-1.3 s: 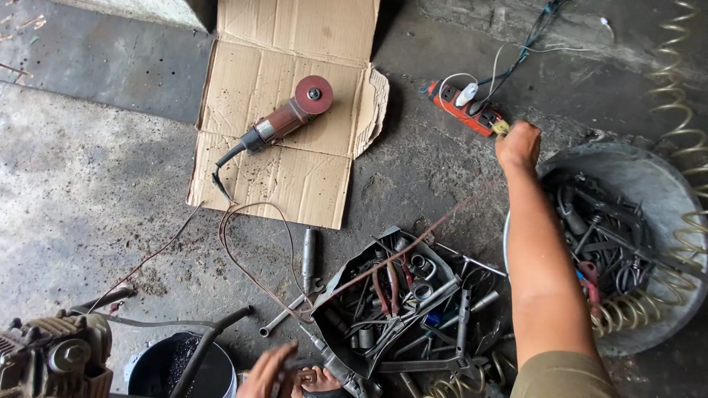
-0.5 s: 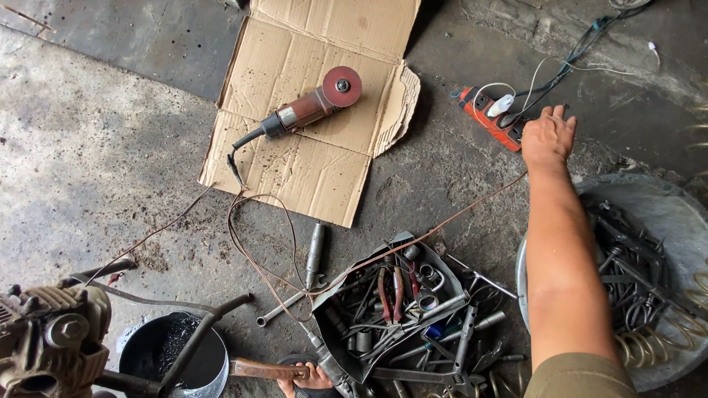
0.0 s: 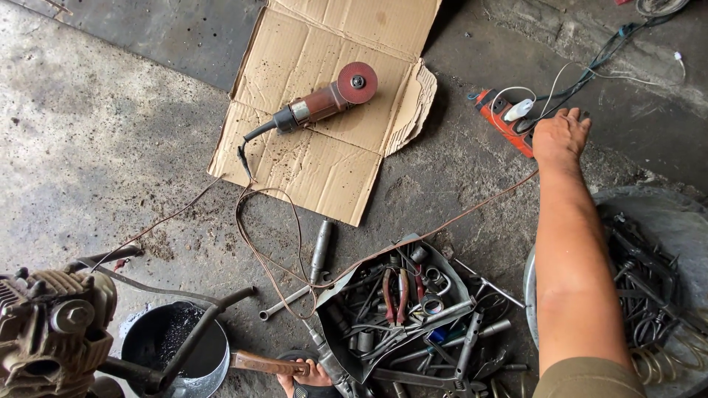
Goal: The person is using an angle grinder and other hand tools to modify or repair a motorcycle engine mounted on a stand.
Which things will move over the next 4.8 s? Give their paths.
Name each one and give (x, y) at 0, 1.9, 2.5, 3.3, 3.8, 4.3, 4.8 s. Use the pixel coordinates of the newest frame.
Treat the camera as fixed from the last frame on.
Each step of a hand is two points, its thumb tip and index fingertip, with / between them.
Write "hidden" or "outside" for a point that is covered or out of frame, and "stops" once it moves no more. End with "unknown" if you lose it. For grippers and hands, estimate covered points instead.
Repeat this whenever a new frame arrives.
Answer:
red angle grinder: (322, 103) hidden hidden hidden outside outside outside
left hand: (279, 373)/(290, 359) outside outside outside unknown
right hand: (545, 137)/(553, 132) (102, 261)/(135, 196) outside outside outside outside outside

